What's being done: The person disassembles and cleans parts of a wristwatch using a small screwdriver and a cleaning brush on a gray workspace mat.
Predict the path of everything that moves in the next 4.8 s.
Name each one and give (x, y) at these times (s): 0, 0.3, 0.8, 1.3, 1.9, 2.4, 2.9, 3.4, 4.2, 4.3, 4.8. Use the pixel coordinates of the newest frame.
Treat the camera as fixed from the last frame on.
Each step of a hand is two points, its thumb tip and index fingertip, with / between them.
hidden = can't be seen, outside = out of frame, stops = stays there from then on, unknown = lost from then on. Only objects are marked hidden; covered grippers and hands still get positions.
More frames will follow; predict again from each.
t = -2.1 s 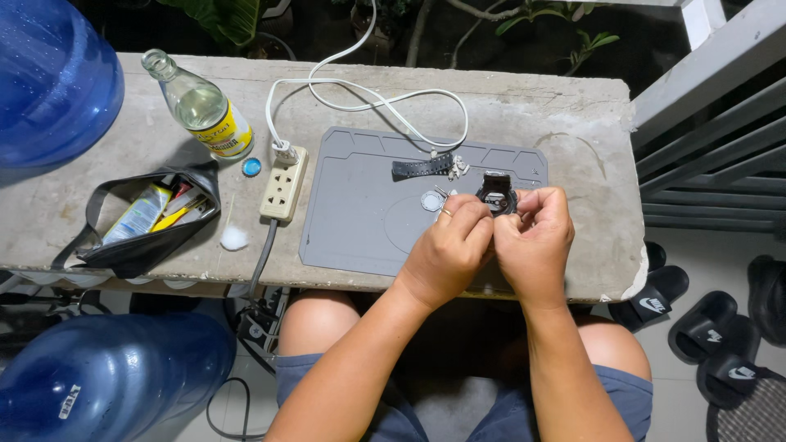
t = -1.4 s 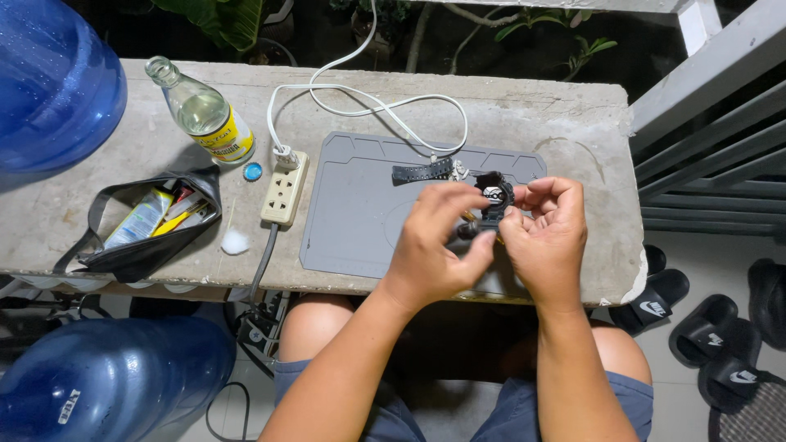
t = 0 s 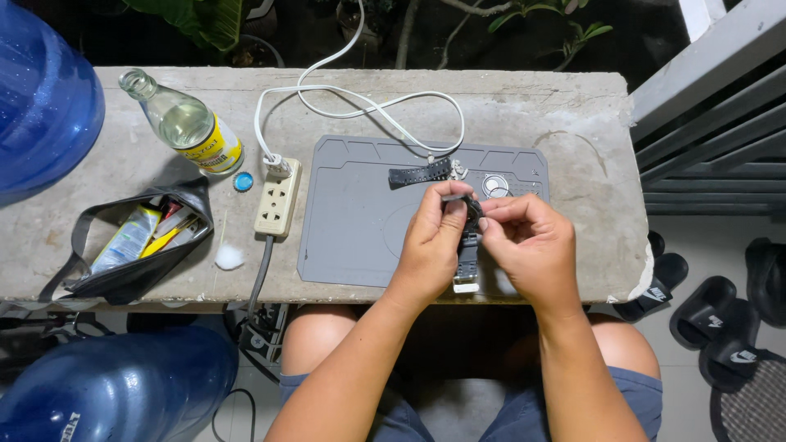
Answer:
black wristwatch case with buckle strap: (468, 223) (460, 219) (467, 222) (444, 213) (456, 218) (466, 222) (472, 231) (464, 225) (456, 222) (457, 222) (462, 224)
left hand: (457, 200)/(467, 194) (442, 194)/(458, 188) (455, 200)/(464, 195) (429, 188)/(444, 182) (446, 195)/(461, 190) (453, 199)/(465, 197) (466, 205)/(474, 203) (456, 203)/(466, 205) (449, 194)/(457, 205) (449, 196)/(457, 205) (455, 200)/(460, 207)
right hand: (484, 220)/(489, 216) (485, 216)/(492, 217) (479, 220)/(482, 213) (546, 210)/(538, 207) (512, 214)/(512, 208) (480, 224)/(476, 205) (483, 228)/(480, 210) (481, 232)/(483, 213) (467, 232)/(467, 216) (471, 228)/(467, 217) (474, 225)/(475, 221)

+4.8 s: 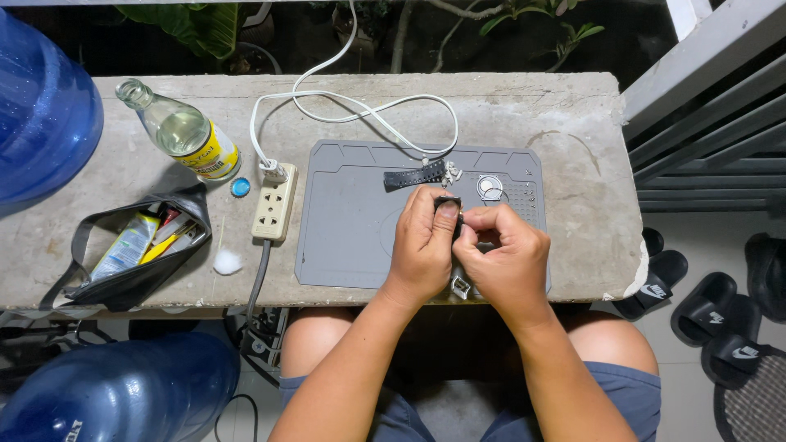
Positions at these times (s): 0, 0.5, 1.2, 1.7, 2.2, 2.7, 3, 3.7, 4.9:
black wristwatch case with buckle strap: (456, 225) (455, 224) (443, 227) (438, 227) (442, 229) (429, 218) (421, 223) (359, 231) (346, 199)
left hand: (448, 201)/(453, 208) (443, 205)/(455, 214) (424, 199)/(441, 204) (415, 199)/(437, 198) (428, 202)/(438, 199) (417, 187)/(426, 180) (413, 203)/(412, 188) (343, 213)/(355, 195) (325, 192)/(324, 176)
right hand: (468, 225)/(469, 222) (470, 229)/(474, 230) (459, 224)/(463, 222) (459, 224)/(456, 212) (457, 240)/(461, 221) (513, 223)/(499, 220) (475, 232)/(460, 227) (418, 235)/(432, 233) (211, 219)/(207, 217)

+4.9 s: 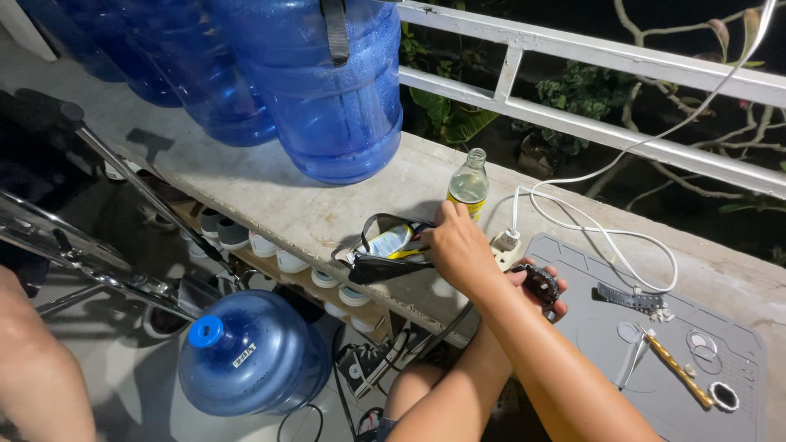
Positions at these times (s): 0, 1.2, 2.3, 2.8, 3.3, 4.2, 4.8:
black wristwatch case with buckle strap: (540, 286) (568, 317) (503, 263) (499, 261) (621, 369) (671, 402) (676, 407)
yellow cleaning brush: (408, 252) (566, 259) (654, 324) (611, 329) (664, 377) (729, 418) (727, 423)
left hand: (525, 272)/(531, 260) (573, 291)/(570, 284) (505, 229)/(501, 235) (507, 237)/(492, 213) (681, 397)/(670, 380) (725, 437)/(707, 426) outside/(719, 431)
right hand: (435, 249)/(432, 246) (598, 291)/(595, 285) (694, 331)/(683, 316) (655, 317)/(636, 314) (701, 345)/(696, 329) outside (715, 422)/(724, 389)

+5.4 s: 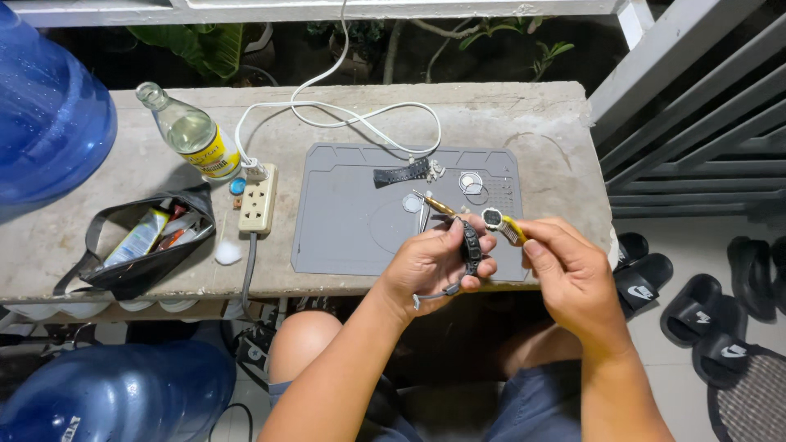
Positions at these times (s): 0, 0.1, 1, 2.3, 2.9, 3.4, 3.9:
black wristwatch case with buckle strap: (469, 249) (479, 261) (485, 370) (474, 337) (477, 331) (465, 315) (456, 318)
yellow cleaning brush: (519, 233) (531, 246) (539, 368) (538, 327) (519, 341) (531, 314) (504, 329)
left hand: (463, 221)/(483, 224) (473, 232)/(496, 227) (483, 343)/(500, 342) (469, 308)/(492, 321) (476, 300)/(495, 318) (480, 288)/(466, 293) (474, 286)/(456, 298)
right hand: (527, 238)/(509, 225) (532, 251)/(522, 233) (540, 370)/(537, 358) (541, 329)/(537, 321) (523, 343)/(517, 333) (529, 312)/(527, 308) (509, 325)/(500, 328)

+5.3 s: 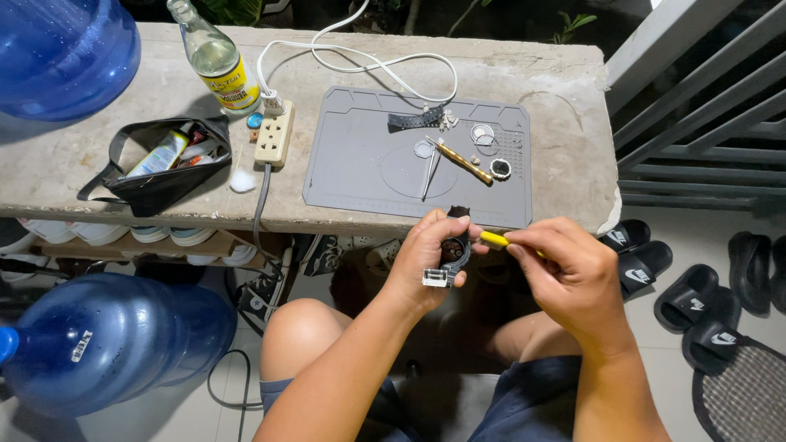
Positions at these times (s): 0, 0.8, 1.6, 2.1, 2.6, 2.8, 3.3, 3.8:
black wristwatch case with buckle strap: (453, 249) (452, 251) (416, 202) (394, 180) (386, 175) (381, 171) stops
yellow cleaning brush: (512, 246) (494, 263) (458, 196) (428, 176) (420, 170) (416, 165) (416, 174) (417, 162)
left hand: (469, 216)/(453, 230) (468, 218)/(453, 234) (420, 160)/(413, 183) (390, 136)/(390, 163) (383, 135)/(401, 149) (379, 135)/(399, 147) (378, 129)/(401, 142) (380, 125)/(404, 136)
right hand: (514, 244)/(505, 245) (490, 259)/(482, 260) (457, 193)/(448, 195) (428, 177)/(419, 178) (417, 169)/(410, 172) (413, 164)/(402, 165) (415, 172)/(407, 173) (414, 163)/(408, 163)

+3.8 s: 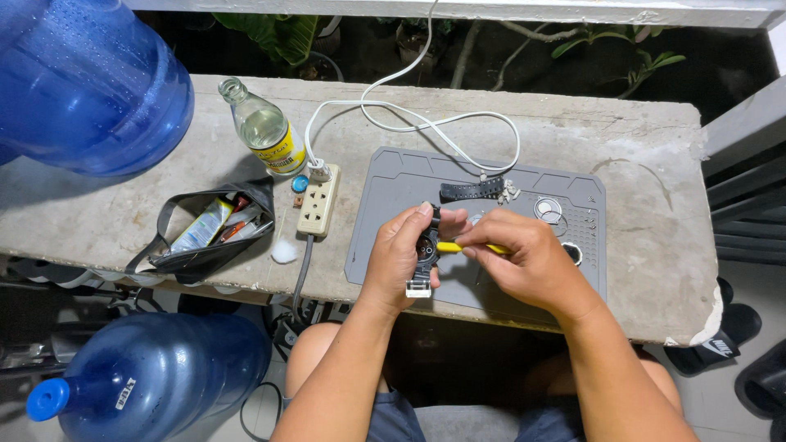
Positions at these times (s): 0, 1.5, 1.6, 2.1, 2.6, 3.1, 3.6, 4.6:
black wristwatch case with buckle strap: (425, 249) (407, 245) (410, 249) (409, 242) (412, 244) (412, 243) (413, 245) (430, 249)
yellow cleaning brush: (470, 248) (451, 250) (458, 241) (466, 234) (448, 251) (456, 243) (451, 259) (503, 240)
left hand: (431, 204)/(457, 214) (410, 201)/(436, 211) (413, 203)/(438, 214) (411, 197)/(436, 208) (416, 200)/(440, 211) (415, 199)/(439, 209) (414, 200)/(440, 212) (418, 204)/(437, 215)
right hand: (467, 248)/(461, 249) (449, 250)/(444, 251) (454, 240)/(448, 243) (463, 233)/(453, 234) (445, 247)/(437, 249) (454, 242)/(442, 240) (449, 255)/(441, 260) (456, 243)/(451, 232)

